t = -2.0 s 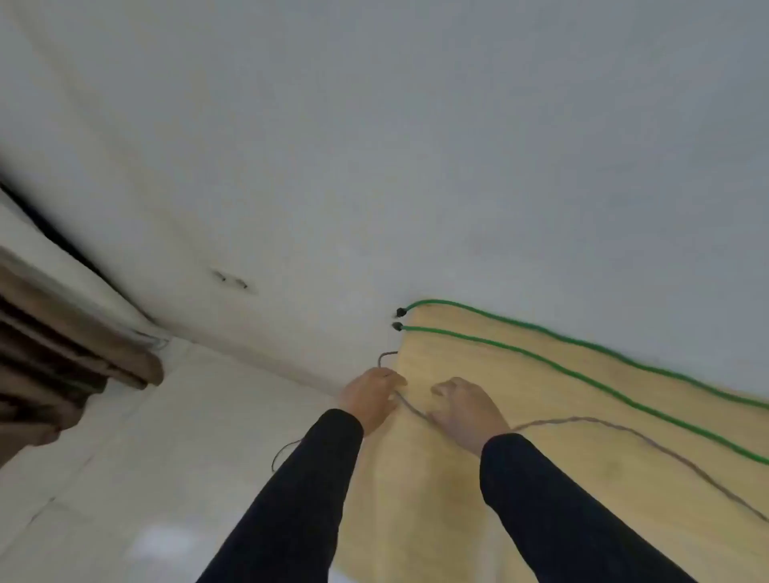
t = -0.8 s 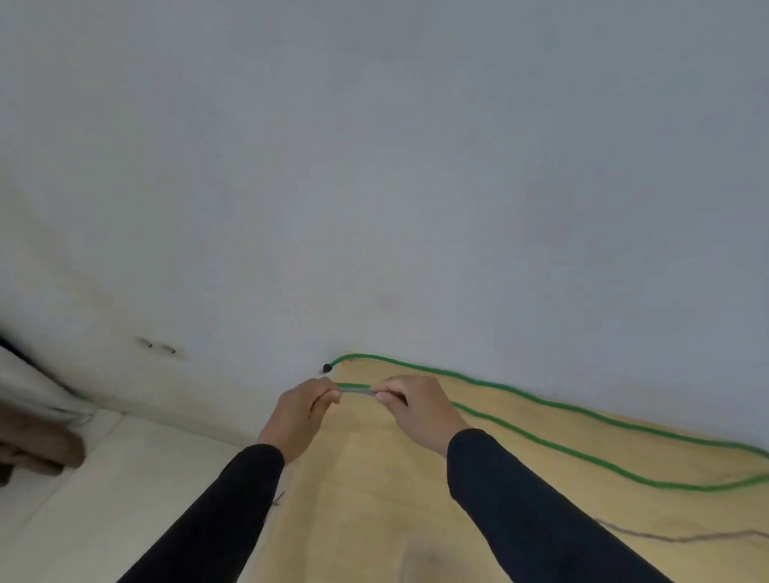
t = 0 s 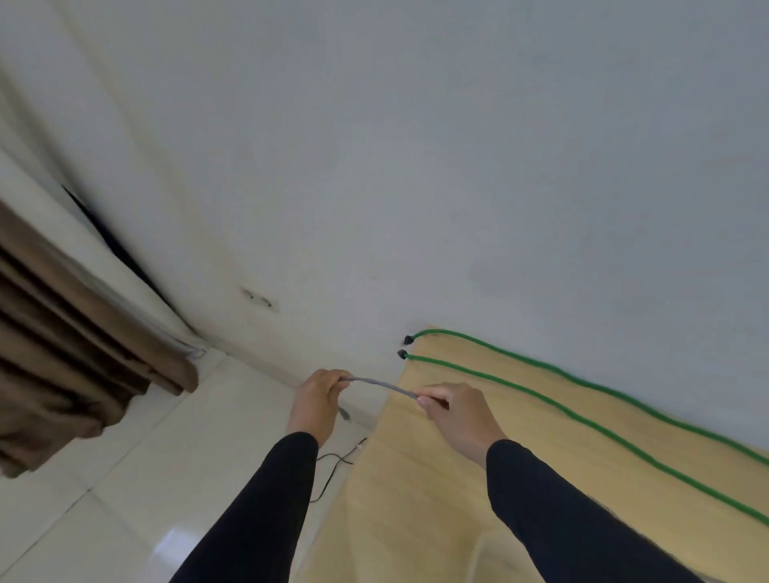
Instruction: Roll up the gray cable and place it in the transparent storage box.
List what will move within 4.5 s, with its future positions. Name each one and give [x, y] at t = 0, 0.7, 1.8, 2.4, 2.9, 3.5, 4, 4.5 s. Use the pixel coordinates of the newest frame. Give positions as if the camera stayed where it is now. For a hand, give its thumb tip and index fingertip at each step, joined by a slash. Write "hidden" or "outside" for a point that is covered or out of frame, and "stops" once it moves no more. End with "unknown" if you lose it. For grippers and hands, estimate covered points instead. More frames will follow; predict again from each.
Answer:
gray network cable: [384, 385] [582, 215] outside outside outside outside outside outside
left hand: [340, 379]/[351, 379] [519, 207]/[545, 215] outside outside outside outside outside outside
right hand: [421, 393]/[409, 387] [660, 246]/[633, 230] outside outside outside outside outside outside

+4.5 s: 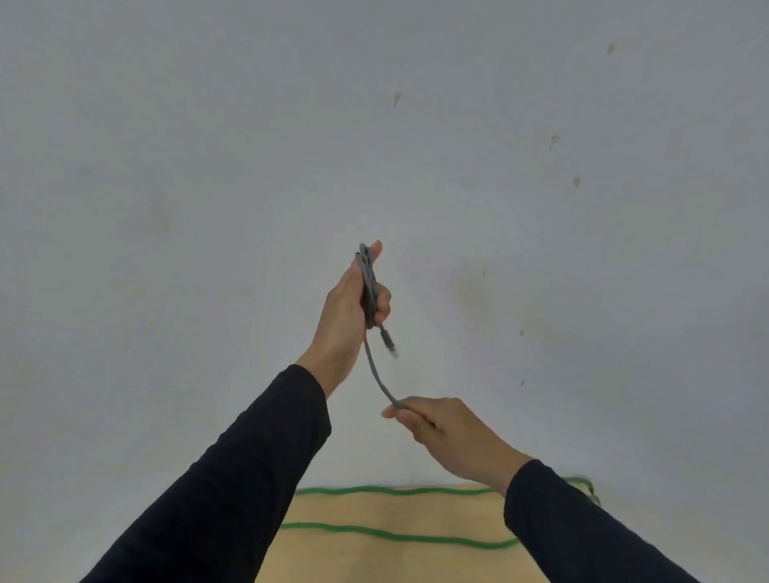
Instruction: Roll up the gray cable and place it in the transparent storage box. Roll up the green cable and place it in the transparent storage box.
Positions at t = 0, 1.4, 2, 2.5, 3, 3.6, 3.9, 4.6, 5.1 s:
gray network cable: [369, 295] [412, 398] [414, 402] [402, 371] [408, 428] outside outside outside outside
left hand: [358, 260]/[389, 247] [389, 351]/[418, 349] [393, 355]/[423, 349] [369, 329]/[392, 321] [377, 392]/[393, 379] outside outside outside outside
right hand: [399, 406]/[381, 412] [462, 344]/[452, 349] [437, 368]/[430, 370] [427, 362]/[404, 347] [426, 410]/[410, 383] outside outside outside outside

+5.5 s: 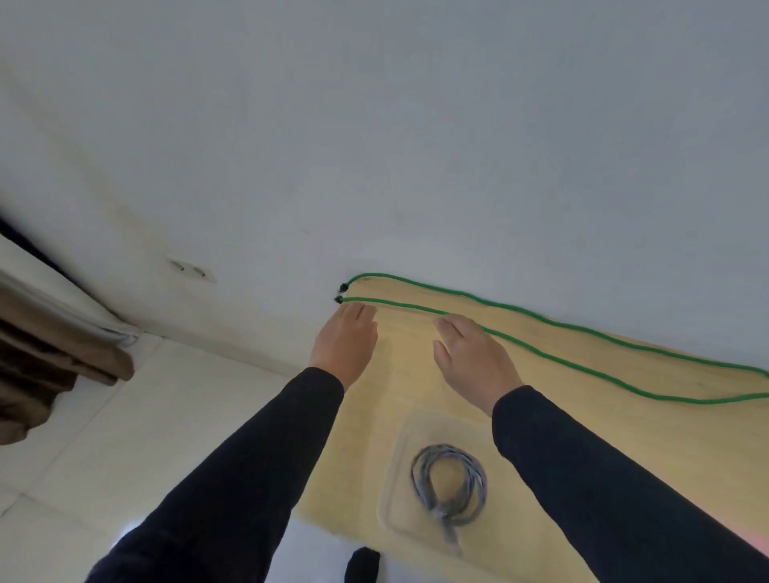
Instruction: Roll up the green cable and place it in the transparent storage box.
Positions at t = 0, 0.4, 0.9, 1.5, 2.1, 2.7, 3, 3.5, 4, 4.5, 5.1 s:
green network cable: [547, 356] [547, 356] [511, 350] [549, 237] [670, 205] outside [687, 92] [755, 76] [735, 199] [744, 180] [732, 190]
left hand: [371, 323]/[368, 312] [367, 297]/[374, 281] [364, 287]/[378, 271] [498, 192]/[513, 200] [759, 51]/outside outside outside outside outside outside [759, 106]/outside
right hand: [436, 337]/[435, 310] [411, 312]/[409, 293] [420, 305]/[402, 280] [597, 230]/[589, 197] outside outside outside/[726, 173] outside outside outside outside

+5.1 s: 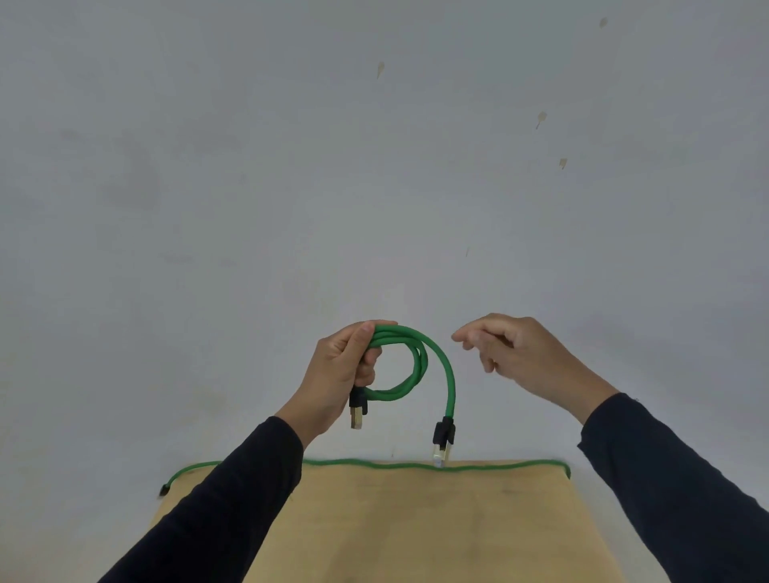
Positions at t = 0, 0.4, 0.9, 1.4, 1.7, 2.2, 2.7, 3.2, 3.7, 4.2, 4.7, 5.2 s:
green network cable: [399, 363] [414, 370] [441, 364] [429, 354] [411, 437] outside outside outside outside hidden hidden hidden
green network cable: [379, 466] [379, 466] [379, 466] [379, 466] [379, 466] [379, 466] [379, 466] [379, 466] [379, 466] [379, 466] [352, 477] [310, 398]
left hand: [370, 322]/[400, 327] [396, 331]/[423, 333] [420, 329]/[446, 326] [398, 320]/[421, 315] [383, 402]/[402, 399] outside outside outside [213, 515]/[215, 490] [194, 464]/[202, 446] [193, 468]/[208, 457] [231, 413]/[248, 407]
right hand: [466, 334]/[449, 339] [467, 347]/[456, 348] [469, 323]/[461, 326] [449, 348]/[448, 318] [435, 421]/[427, 394] outside outside outside [287, 530]/[294, 489] [251, 473]/[251, 458] [254, 480]/[249, 466] [290, 395]/[282, 376]

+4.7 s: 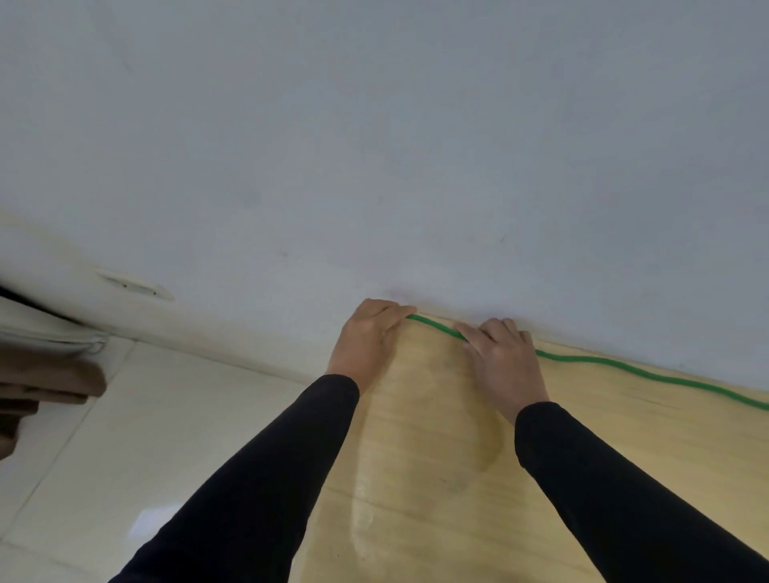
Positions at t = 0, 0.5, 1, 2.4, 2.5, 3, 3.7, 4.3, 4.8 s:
green network cable: [571, 358] [582, 258] outside outside outside outside outside outside outside
left hand: [396, 321]/[412, 309] [565, 304]/[599, 298] unknown
right hand: [471, 350]/[462, 330] [710, 293]/[695, 244] outside unknown

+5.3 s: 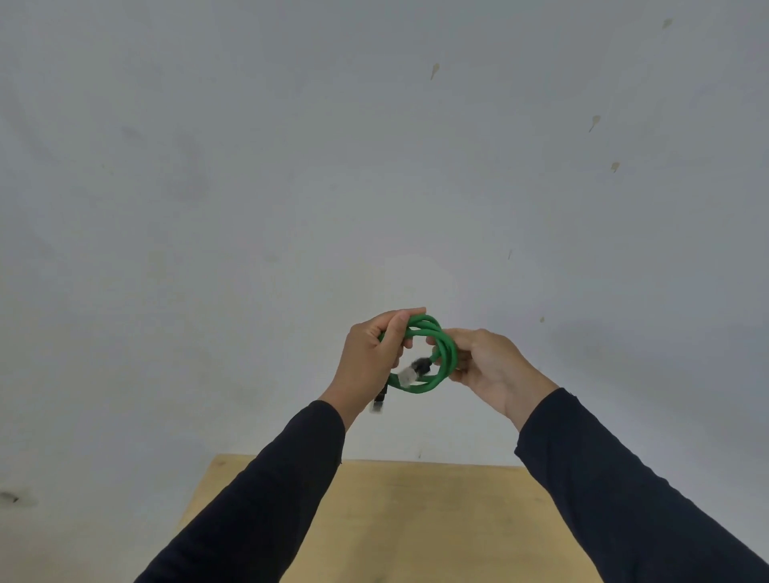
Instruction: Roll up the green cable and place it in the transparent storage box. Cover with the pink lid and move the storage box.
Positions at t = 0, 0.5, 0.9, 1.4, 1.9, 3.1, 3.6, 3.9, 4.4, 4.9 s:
green network cable: [421, 355] [409, 374] [405, 532] outside outside outside outside outside outside hidden
left hand: [404, 313]/[428, 313] [383, 337]/[405, 333] [373, 494]/[390, 476] outside outside outside outside outside outside outside
right hand: [439, 340]/[426, 345] [431, 360]/[427, 335] [424, 522]/[423, 491] outside outside outside outside outside outside outside

